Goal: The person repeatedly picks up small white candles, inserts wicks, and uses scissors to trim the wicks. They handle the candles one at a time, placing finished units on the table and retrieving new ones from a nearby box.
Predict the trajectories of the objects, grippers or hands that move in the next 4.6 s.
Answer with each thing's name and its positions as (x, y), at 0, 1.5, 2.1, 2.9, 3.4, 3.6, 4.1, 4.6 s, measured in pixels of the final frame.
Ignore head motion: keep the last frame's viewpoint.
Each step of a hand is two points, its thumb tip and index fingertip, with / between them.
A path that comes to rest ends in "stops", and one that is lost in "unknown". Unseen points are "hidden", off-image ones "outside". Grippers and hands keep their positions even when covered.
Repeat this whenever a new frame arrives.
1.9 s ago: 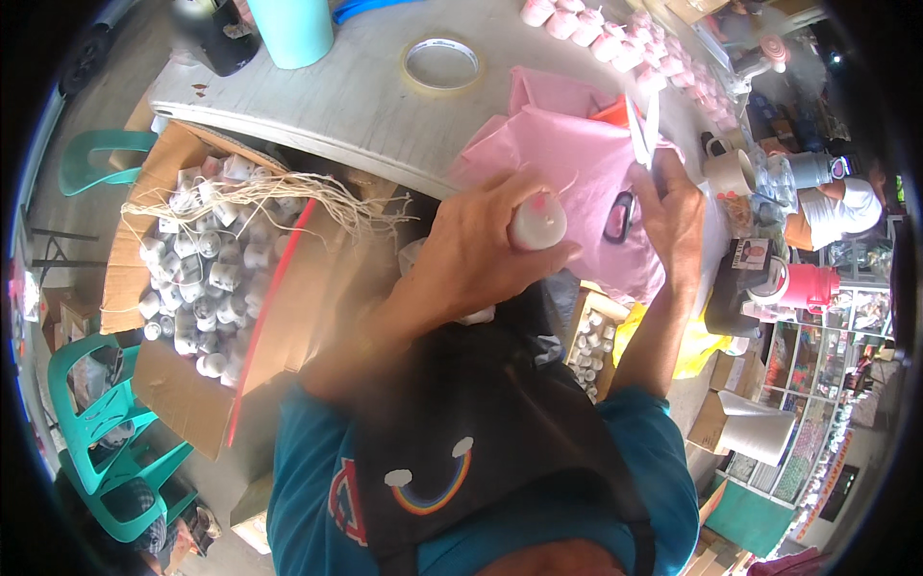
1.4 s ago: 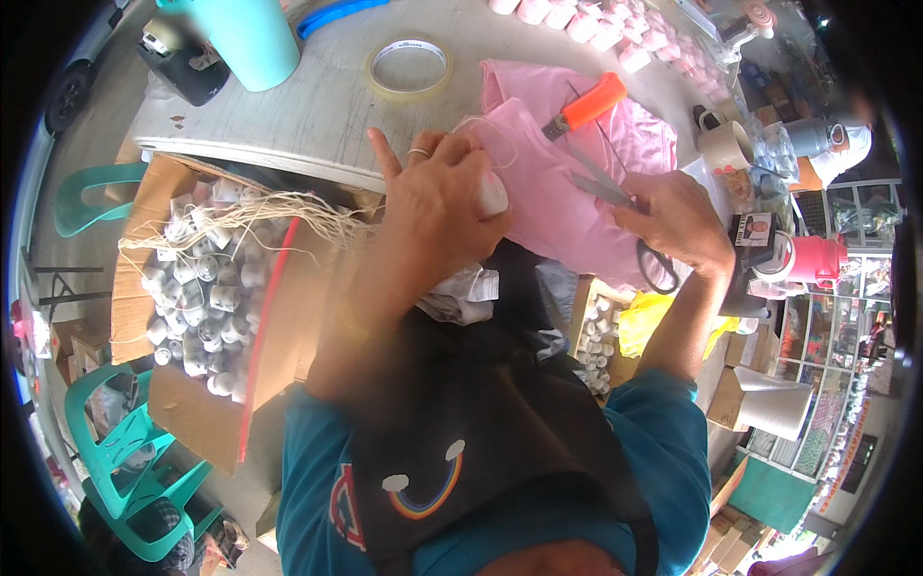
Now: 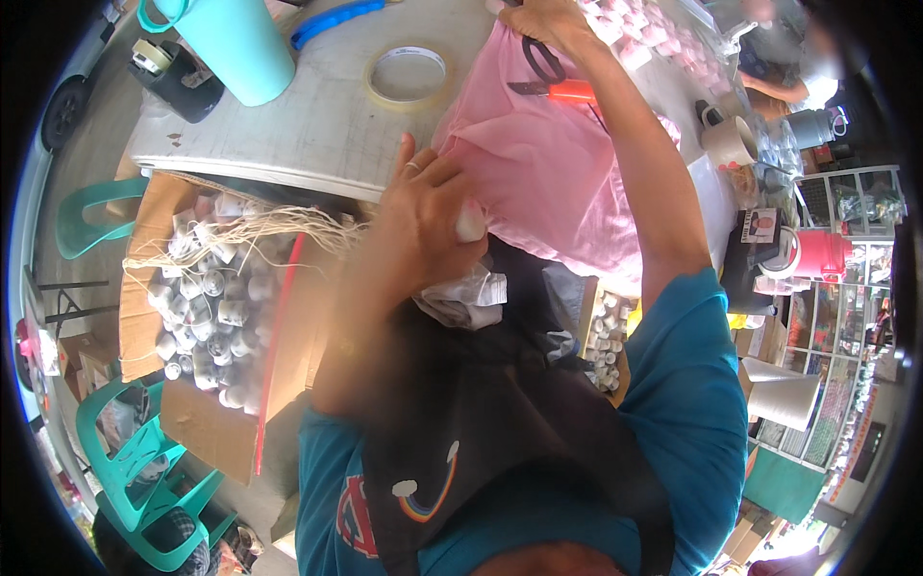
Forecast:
small white candle with wick: (470, 220) hidden hidden (530, 156) (544, 171) (543, 169) (558, 178) (540, 150)
black-handled scissors: (531, 40) (604, 271) (473, 202) (649, 157) (763, 216) (713, 178) (720, 186) (700, 148)
pink cloth: (545, 161) (559, 169) (568, 173) stops
left hand: (467, 225)/(468, 199) (446, 145)/(445, 144) (453, 55)/(453, 54) (544, 173)/(548, 101) (563, 179)/(554, 148) (558, 181)/(557, 142) (567, 180)/(567, 146) (570, 170)/(552, 127)
right hand: (509, 12)/(513, 6) (592, 275)/(595, 241) (426, 227)/(451, 200) (620, 162)/(623, 149) (764, 196)/(732, 163) (723, 158)/(710, 128) (769, 193)/(732, 149) (687, 138)/(663, 127)

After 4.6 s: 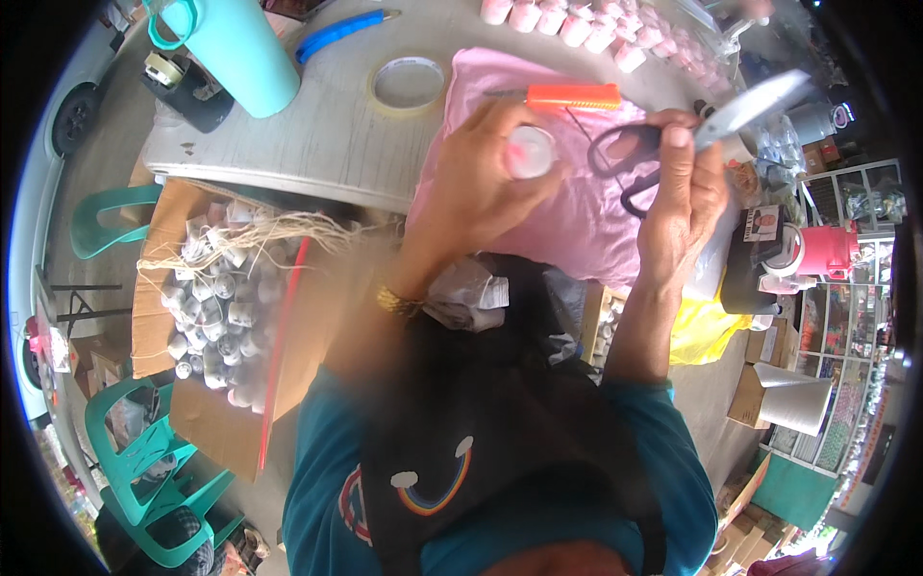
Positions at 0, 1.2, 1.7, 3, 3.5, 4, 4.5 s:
small white candle with wick: (529, 153) (513, 186) (457, 153) (451, 184) (458, 189) (452, 161) (446, 169)
black-handled scissors: (685, 141) (634, 82) (577, 245) (543, 238) (543, 236) (586, 181) (577, 173)
left hand: (559, 171)/(540, 131) (505, 130)/(539, 139) (438, 101)/(486, 86) (442, 138)/(505, 116) (453, 147)/(502, 117) (459, 132)/(473, 91) (448, 140)/(462, 97)
right hand: (670, 132)/(647, 124) (612, 75)/(598, 81) (595, 286)/(539, 239) (556, 290)/(535, 237) (551, 282)/(531, 241) (589, 201)/(598, 185) (765, 159)/(797, 171)

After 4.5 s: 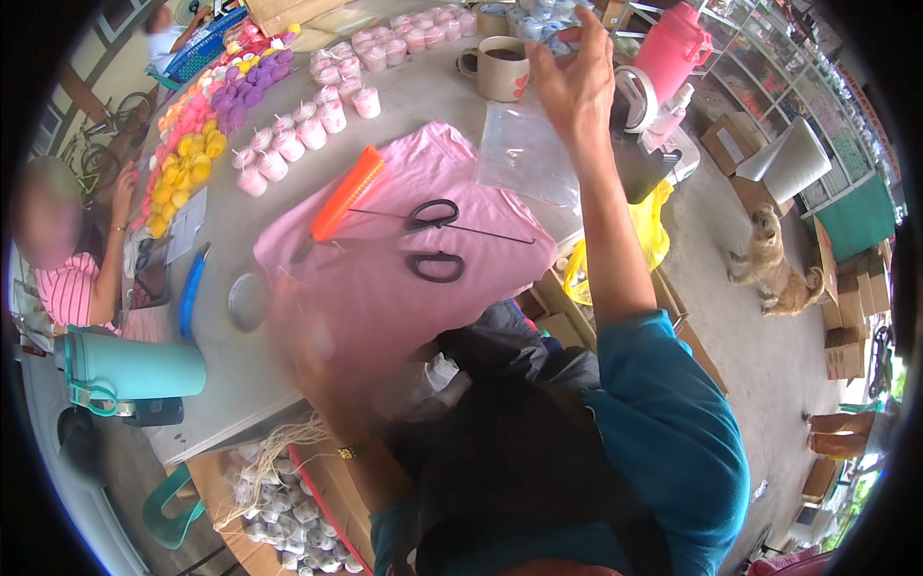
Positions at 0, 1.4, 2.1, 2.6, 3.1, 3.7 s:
metal spoon: hidden (542, 34) (623, 146) (744, 527) (731, 275) (677, 156)
right hand: (528, 53)/(566, 24) (566, 50)/(555, 38) (791, 154)/(759, 113) (832, 484)/(821, 478) unknown

